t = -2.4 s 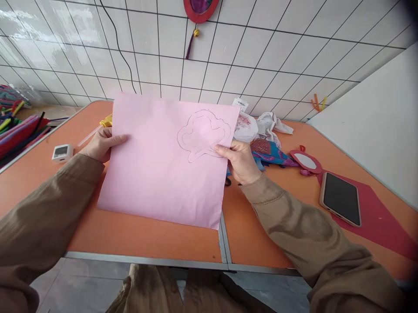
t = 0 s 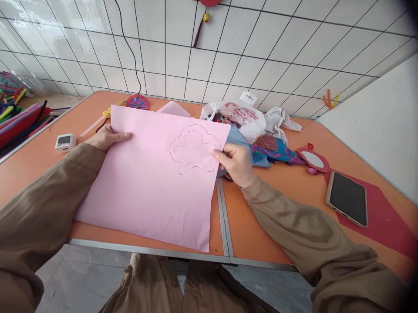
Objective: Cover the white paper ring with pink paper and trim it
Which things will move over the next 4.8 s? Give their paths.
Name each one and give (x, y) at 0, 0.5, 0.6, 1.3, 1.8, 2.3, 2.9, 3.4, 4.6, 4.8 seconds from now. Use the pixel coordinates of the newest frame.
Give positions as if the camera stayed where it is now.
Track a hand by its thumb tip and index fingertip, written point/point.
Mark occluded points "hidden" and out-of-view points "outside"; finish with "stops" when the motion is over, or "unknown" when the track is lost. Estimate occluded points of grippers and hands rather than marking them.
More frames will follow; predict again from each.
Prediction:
pink paper sheets with drawn outline: (157, 176) (157, 176) (157, 175) (157, 176) (158, 174) (159, 176) (161, 174) (176, 159) (190, 132) (188, 121)
left hand: (134, 135)/(135, 130) (136, 139)/(136, 130) (136, 139)/(135, 129) (136, 137)/(136, 129) (135, 135)/(135, 129) (122, 115)/(131, 125) (119, 116)/(129, 122) (119, 117)/(138, 128) (135, 141)/(136, 133) (132, 136)/(130, 130)
right hand: (210, 151)/(220, 162) (211, 152)/(207, 157) (211, 153)/(206, 154) (215, 155)/(219, 164) (214, 164)/(214, 164) (212, 179)/(211, 182) (219, 138)/(219, 134) (220, 138)/(221, 142) (235, 129)/(237, 133) (224, 135)/(232, 144)

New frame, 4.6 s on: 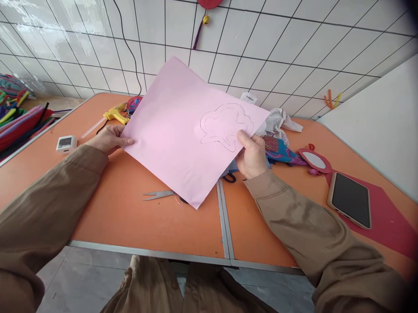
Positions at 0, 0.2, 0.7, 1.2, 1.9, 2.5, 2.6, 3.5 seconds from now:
pink paper sheets with drawn outline: (189, 133) (188, 123) (184, 120) (187, 109) (165, 113) (144, 73) (140, 65) (134, 74)
black-handled scissors: (167, 194) (167, 194) (167, 194) (167, 194) (167, 194) (175, 195) (176, 197) (178, 197)
left hand: (135, 142)/(136, 134) (132, 138)/(130, 132) (123, 129)/(125, 128) (114, 128)/(125, 120) (118, 125)/(120, 118) (98, 111)/(104, 102) (96, 110)/(101, 102) (96, 112)/(99, 103)
right hand: (235, 131)/(236, 134) (223, 137)/(231, 145) (222, 136)/(231, 146) (231, 128)/(242, 139) (218, 138)/(218, 154) (187, 196)/(186, 200) (185, 198)/(186, 198) unknown

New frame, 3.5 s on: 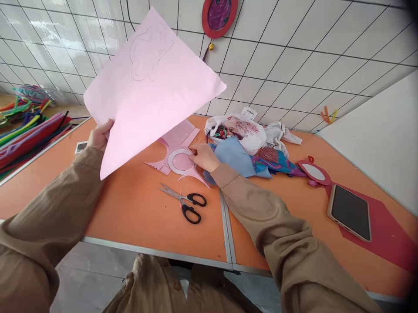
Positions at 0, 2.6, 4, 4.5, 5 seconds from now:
pink paper sheets with drawn outline: (149, 89) (203, 78) (198, 130) (183, 93) (204, 96)
left hand: (113, 121)/(117, 113) (159, 96)/(163, 106) (147, 110)/(151, 112) (145, 102)/(145, 99) unknown

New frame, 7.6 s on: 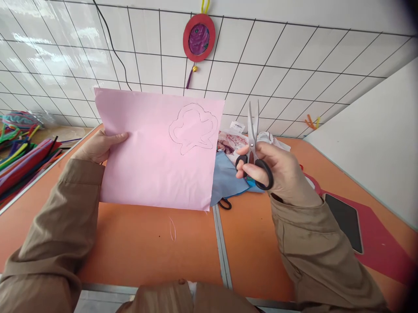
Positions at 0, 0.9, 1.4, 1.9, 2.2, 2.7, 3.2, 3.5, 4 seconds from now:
pink paper sheets with drawn outline: (159, 148) (160, 152) (161, 157) (163, 163) (164, 167) (161, 158) (172, 162) (177, 158) (168, 159)
black-handled scissors: (253, 152) (245, 148) (246, 147) (247, 146) (248, 145) (244, 152) (243, 149) (244, 147) (231, 152)
left hand: (130, 134)/(131, 128) (132, 136)/(133, 130) (133, 138)/(134, 131) (136, 141)/(139, 135) (138, 143)/(141, 139) (134, 138)/(136, 132) (139, 139)/(141, 138) (144, 147)/(145, 142) (143, 144)/(142, 143)

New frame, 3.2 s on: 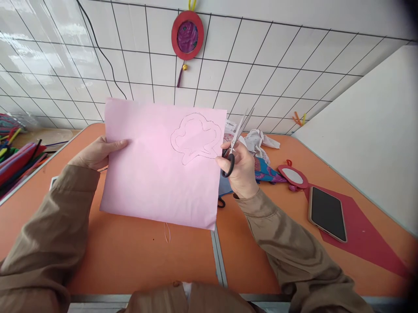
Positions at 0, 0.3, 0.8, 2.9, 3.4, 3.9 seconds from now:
black-handled scissors: (233, 148) (235, 146) (222, 151) (209, 179) stops
pointed pink paper scrap: hidden hidden hidden (179, 187) (179, 186) (229, 156)
left hand: (129, 141)/(132, 139) (135, 149)/(136, 143) (133, 146)/(132, 145) unknown
right hand: (214, 158)/(222, 149) (216, 154)/(226, 147) (212, 156)/(215, 149) (206, 188)/(209, 176) (191, 199)/(182, 193) (234, 161)/(227, 161)

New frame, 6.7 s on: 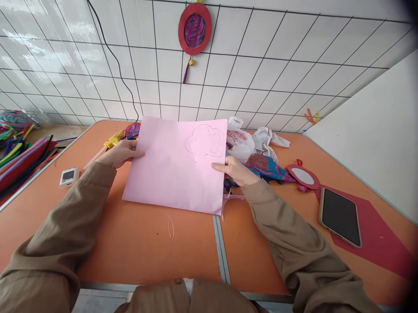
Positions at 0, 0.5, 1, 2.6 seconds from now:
pink paper sheets with drawn outline: (178, 165) (174, 164) (172, 159) (176, 187)
left hand: (146, 156)/(148, 150) (141, 143)/(142, 145) (142, 145)/(143, 141) unknown
right hand: (210, 165)/(211, 170) (212, 164)/(216, 169) (211, 164)/(214, 169) (199, 178)/(205, 183)

